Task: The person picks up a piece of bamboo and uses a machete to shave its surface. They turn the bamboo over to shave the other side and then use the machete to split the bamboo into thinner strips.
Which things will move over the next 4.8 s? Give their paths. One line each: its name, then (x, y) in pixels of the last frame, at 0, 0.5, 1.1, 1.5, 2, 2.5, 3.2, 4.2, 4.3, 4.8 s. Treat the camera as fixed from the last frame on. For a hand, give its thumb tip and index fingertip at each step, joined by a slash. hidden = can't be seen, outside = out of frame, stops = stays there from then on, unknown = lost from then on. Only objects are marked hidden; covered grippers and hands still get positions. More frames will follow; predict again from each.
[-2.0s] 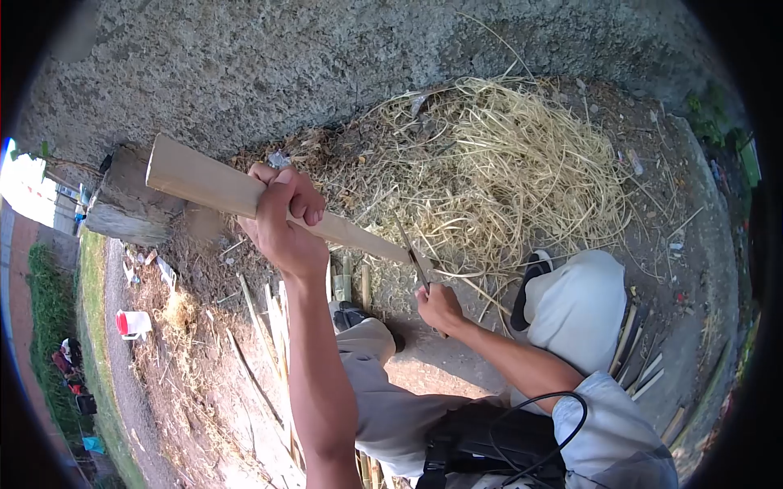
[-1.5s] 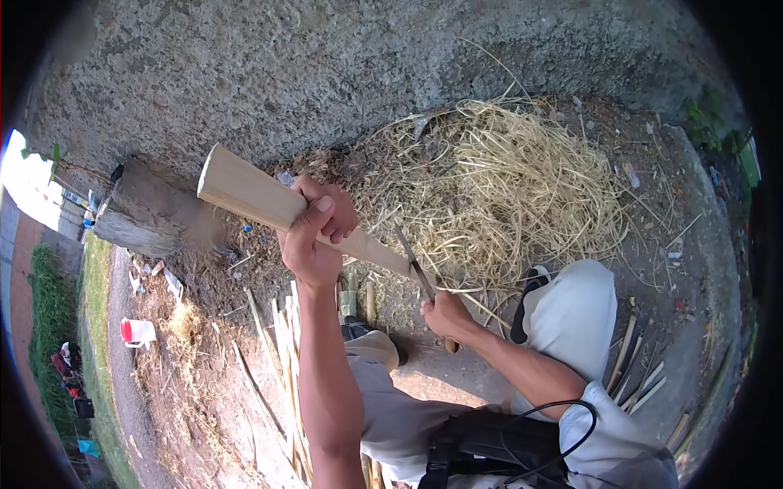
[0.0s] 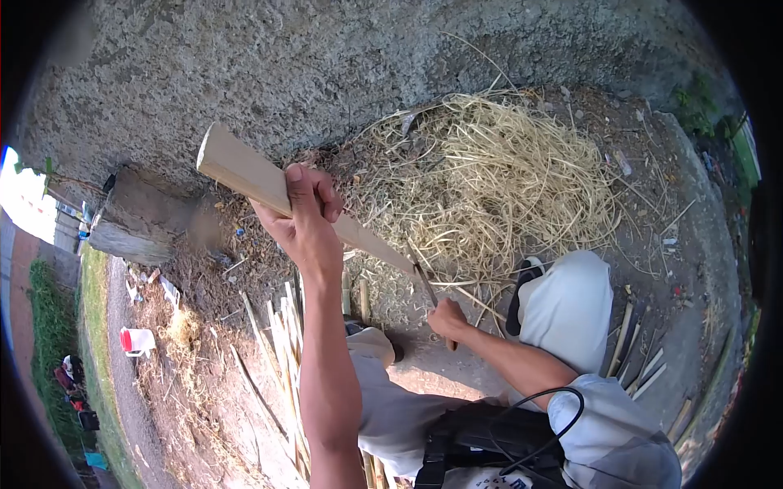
flat bamboo slat: (318, 210) (317, 218) (308, 216) (304, 223) (306, 218) (304, 199) (313, 210) (296, 221) (302, 214) (302, 208)
machete with wooden handle: (426, 284) (425, 284) (411, 266) (424, 279) (434, 289) (381, 218) (415, 261) (403, 243) (403, 237) (396, 230)
left hand: (293, 166)/(310, 185) (288, 173)/(296, 182) (276, 177)/(284, 182) (268, 183)/(273, 186) (275, 184)/(282, 189) (287, 174)/(307, 173) (302, 183)/(335, 192) (282, 202)/(317, 202) (288, 203)/(323, 203) (292, 194)/(323, 193)
right hand: (430, 310)/(435, 314) (425, 306)/(431, 311) (416, 298)/(421, 304) (432, 305)/(437, 311) (440, 311)/(447, 314) (388, 276)/(391, 284) (415, 295)/(416, 304) (403, 288)/(405, 296) (404, 293)/(408, 301) (391, 283)/(398, 293)

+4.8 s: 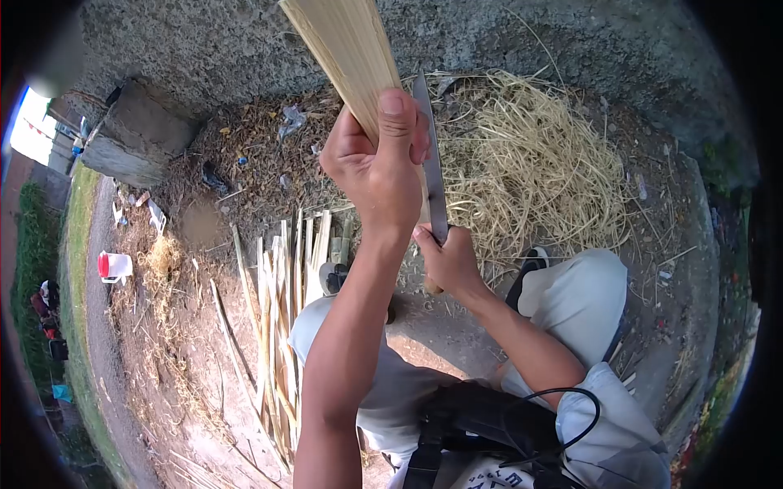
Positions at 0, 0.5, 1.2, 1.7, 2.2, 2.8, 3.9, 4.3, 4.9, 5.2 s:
flat bamboo slat: (384, 116) (400, 116) (361, 143) (370, 141) (399, 126) (391, 120) (368, 142) (390, 132) (408, 123) (387, 121)
machete with wooden handle: (434, 183) (437, 187) (418, 221) (431, 232) (439, 224) (430, 181) (413, 192) (429, 161) (440, 199) (428, 204)
left hand: (387, 92)/(408, 109) (399, 90)/(419, 114) (322, 87)/(349, 101) (343, 99)/(369, 110) (405, 100)/(416, 112) (390, 88)/(409, 106) (342, 111)/(368, 116) (392, 106)/(408, 118) (426, 96)/(434, 110) (383, 85)/(403, 100)
right hand: (418, 238)/(422, 251) (422, 251)/(423, 260) (415, 256)/(422, 268) (423, 258)/(430, 271) (429, 255)/(432, 266) (420, 236)/(420, 240) (419, 248)/(423, 258) (416, 235)/(416, 243) (424, 240)/(421, 248) (423, 247)/(422, 253)

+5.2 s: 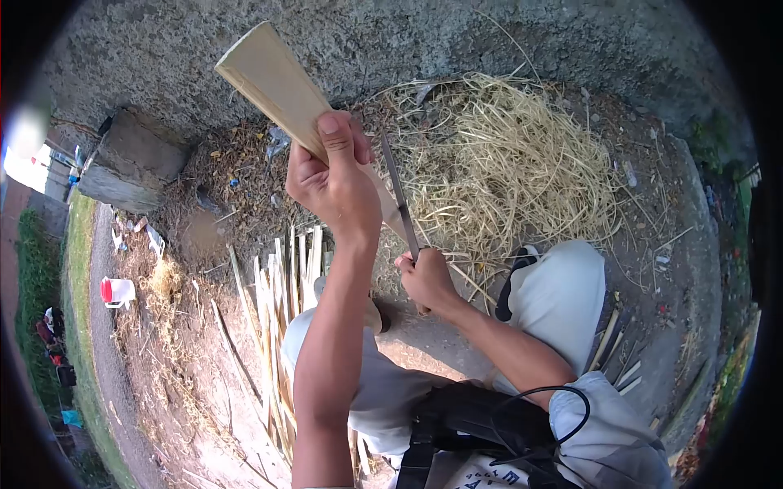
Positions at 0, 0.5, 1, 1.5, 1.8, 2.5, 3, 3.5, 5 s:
flat bamboo slat: (336, 147) (333, 150) (340, 149) (346, 161) (319, 175) (323, 169) (332, 166) (330, 163) (313, 179)
machete with wooden handle: (404, 214) (400, 203) (398, 192) (404, 216) (399, 224) (413, 240) (426, 254) (426, 256) (420, 259)
left hand: (328, 115)/(352, 125) (322, 125)/(346, 132) (331, 125)/(353, 133) (320, 127)/(342, 134) (277, 135)/(304, 139) (299, 137)/(326, 139) (307, 143)/(333, 141) (307, 142)/(336, 139) (270, 164)/(310, 151)
right hand: (402, 256)/(402, 261) (401, 250)/(404, 258) (397, 254)/(400, 259) (401, 264)/(405, 270) (400, 261)/(405, 271) (405, 270)/(411, 277) (424, 280)/(430, 285) (422, 282)/(429, 292) (421, 289)/(426, 297)

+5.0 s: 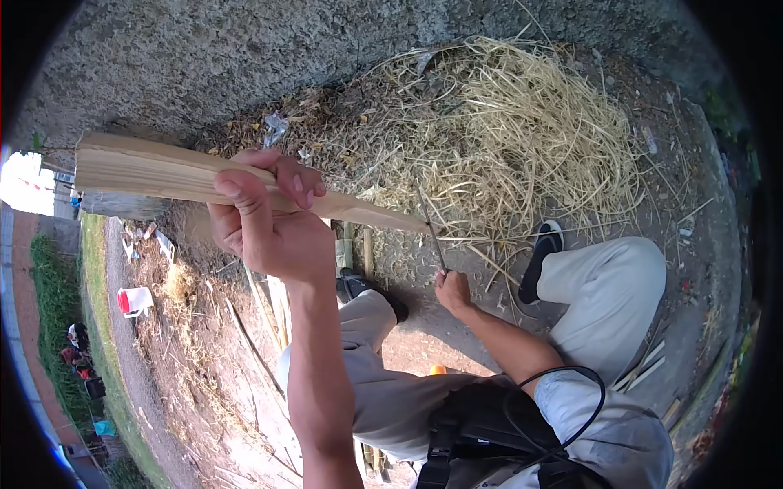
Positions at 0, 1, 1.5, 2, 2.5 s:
flat bamboo slat: (275, 193) (269, 201) (269, 155) (331, 123) (450, 59)
machete with wooden handle: (436, 242) (458, 260) (440, 168) (432, 92) (498, 24)
left hand: (216, 187)/(267, 158) (203, 196)/(252, 166) (241, 126)/(295, 117) (300, 67)/(347, 81) (459, 121)/(402, 61)
right hand: (438, 275)/(444, 283) (459, 289)/(466, 292) (446, 211)/(456, 226) (410, 190)/(443, 178) (451, 122)/(479, 126)

